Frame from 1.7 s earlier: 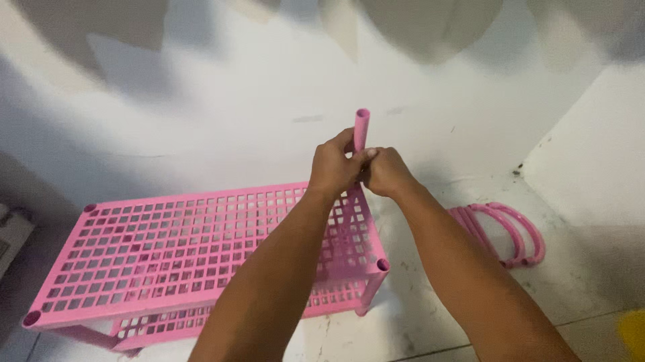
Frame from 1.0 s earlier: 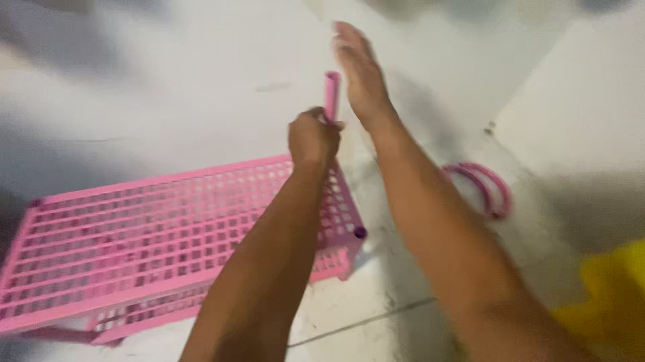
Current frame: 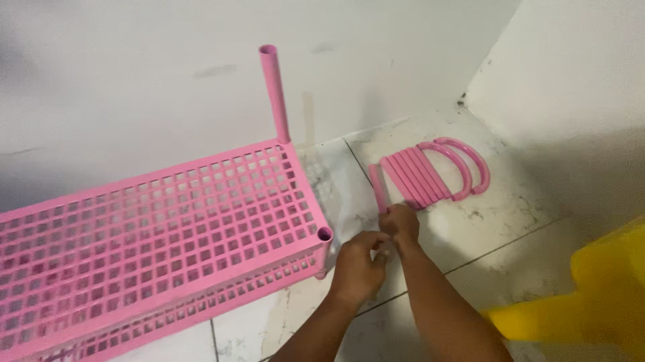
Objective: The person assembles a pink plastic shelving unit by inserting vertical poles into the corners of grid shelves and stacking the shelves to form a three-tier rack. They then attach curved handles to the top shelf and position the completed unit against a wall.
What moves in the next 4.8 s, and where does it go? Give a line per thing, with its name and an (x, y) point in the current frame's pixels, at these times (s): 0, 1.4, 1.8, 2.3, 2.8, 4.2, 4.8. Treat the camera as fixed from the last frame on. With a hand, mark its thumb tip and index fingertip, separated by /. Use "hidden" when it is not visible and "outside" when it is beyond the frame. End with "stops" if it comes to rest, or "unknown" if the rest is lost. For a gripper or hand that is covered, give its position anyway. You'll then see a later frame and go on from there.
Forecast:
pink straight plastic pole: (378, 188) (360, 141) (329, 172) (332, 183) (314, 177) stops
pink straight plastic pole: hidden hidden hidden hidden hidden (53, 142) outside
left hand: (386, 250)/(386, 236) (329, 222)/(330, 202) (294, 221)/(286, 194) (345, 211)/(327, 194) (334, 238)/(313, 215) (155, 269)/(168, 213) outside
right hand: (381, 212)/(385, 215) (351, 208)/(346, 194) (324, 231)/(324, 210) (352, 21)/(338, 20) (383, 154)/(383, 145) (211, 258)/(203, 201) outside

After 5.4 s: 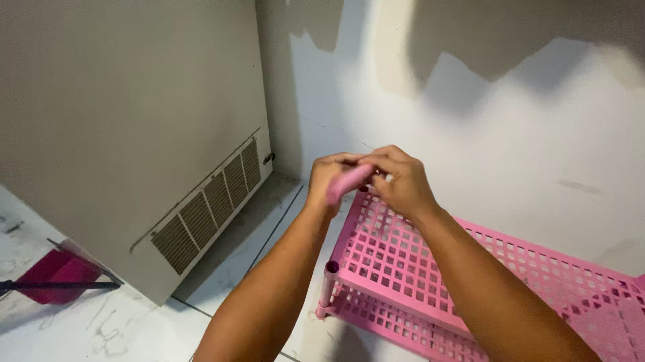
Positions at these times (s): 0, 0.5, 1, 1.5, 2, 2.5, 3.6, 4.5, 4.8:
pink straight plastic pole: (350, 181) (383, 146) (383, 152) (384, 159) (383, 165) stops
pink straight plastic pole: hidden hidden hidden hidden hidden outside outside (358, 216) (350, 227)
left hand: (358, 167)/(362, 163) (364, 164)/(368, 146) (387, 161)/(381, 148) (383, 172)/(377, 160) outside outside outside (364, 227)/(359, 211) (363, 239)/(352, 224)
right hand: (372, 174)/(364, 162) (372, 175)/(373, 170) (401, 85)/(400, 86) (389, 109)/(387, 98) outside outside outside (343, 243)/(351, 242) (342, 252)/(340, 247)

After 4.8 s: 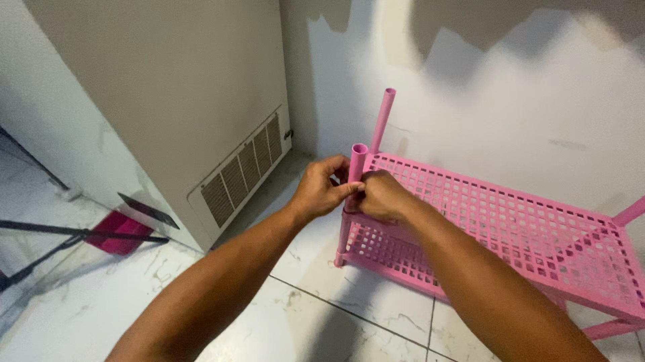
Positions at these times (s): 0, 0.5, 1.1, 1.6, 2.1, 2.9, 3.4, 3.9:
pink straight plastic pole: (355, 176) (349, 189) (302, 175) stops
left hand: (365, 185)/(357, 174) (355, 189)/(352, 183) (491, 316)/(503, 299) outside unknown
right hand: (349, 199)/(347, 196) (311, 152)/(325, 157) (514, 327)/(522, 299) outside unknown

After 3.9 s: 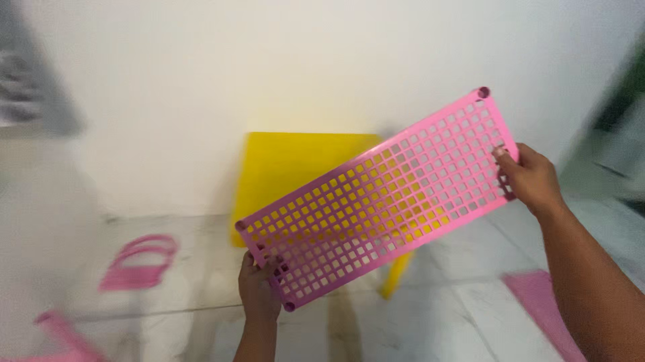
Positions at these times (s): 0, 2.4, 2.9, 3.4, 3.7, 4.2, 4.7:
pink plastic grid shelf: (381, 203) outside outside hidden outside outside outside

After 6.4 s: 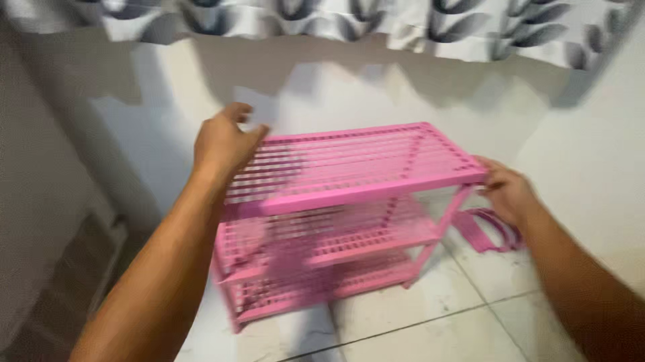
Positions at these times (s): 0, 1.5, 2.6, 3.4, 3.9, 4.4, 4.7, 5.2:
pink straight plastic pole: (219, 256) (219, 256) (219, 256) (219, 256) (219, 256) (219, 256) (219, 256) (220, 241)
pink plastic grid shelf: (343, 167) (372, 146) (347, 155) (357, 152) (325, 162) (341, 160) (332, 159) (365, 157)
left hand: (267, 135)/(249, 115) (427, 175)/(451, 152) (419, 115)/(398, 120) (468, 170)/(443, 144) (438, 170)/(439, 142) (434, 170)/(435, 144) (440, 171)/(441, 145) (297, 191)/(264, 178)
right hand: (492, 172)/(473, 160) (482, 172)/(475, 148) (453, 121)/(439, 123) (454, 72)/(440, 66) (410, 110)/(401, 105) (461, 129)/(458, 103) (453, 143)/(449, 121) (320, 182)/(308, 160)

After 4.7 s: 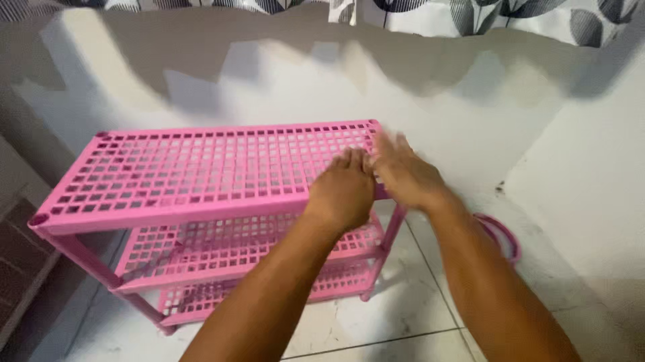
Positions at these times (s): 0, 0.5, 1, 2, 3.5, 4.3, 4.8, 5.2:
pink straight plastic pole: (84, 259) (68, 254) (53, 250) (49, 256) hidden (155, 230) hidden hidden
pink plastic grid shelf: (224, 172) (250, 174) (206, 168) (202, 180) (262, 168) stops
pink straight plastic pole: hidden hidden hidden hidden (441, 225) (411, 74) (389, 81) (381, 94)
left hand: (355, 193)/(361, 160) (117, 222)/(60, 207) (89, 240)/(70, 220) (78, 215)/(98, 222) (362, 325)/(363, 316) (370, 90)/(372, 84) (390, 88)/(383, 68) (389, 96)/(382, 92)
right hand: (377, 158)/(382, 129) (186, 203)/(191, 172) (14, 213)/(35, 182) (207, 205)/(231, 166) (444, 246)/(453, 245) (380, 109)/(382, 106) (378, 126)/(377, 121) (399, 54)/(388, 43)

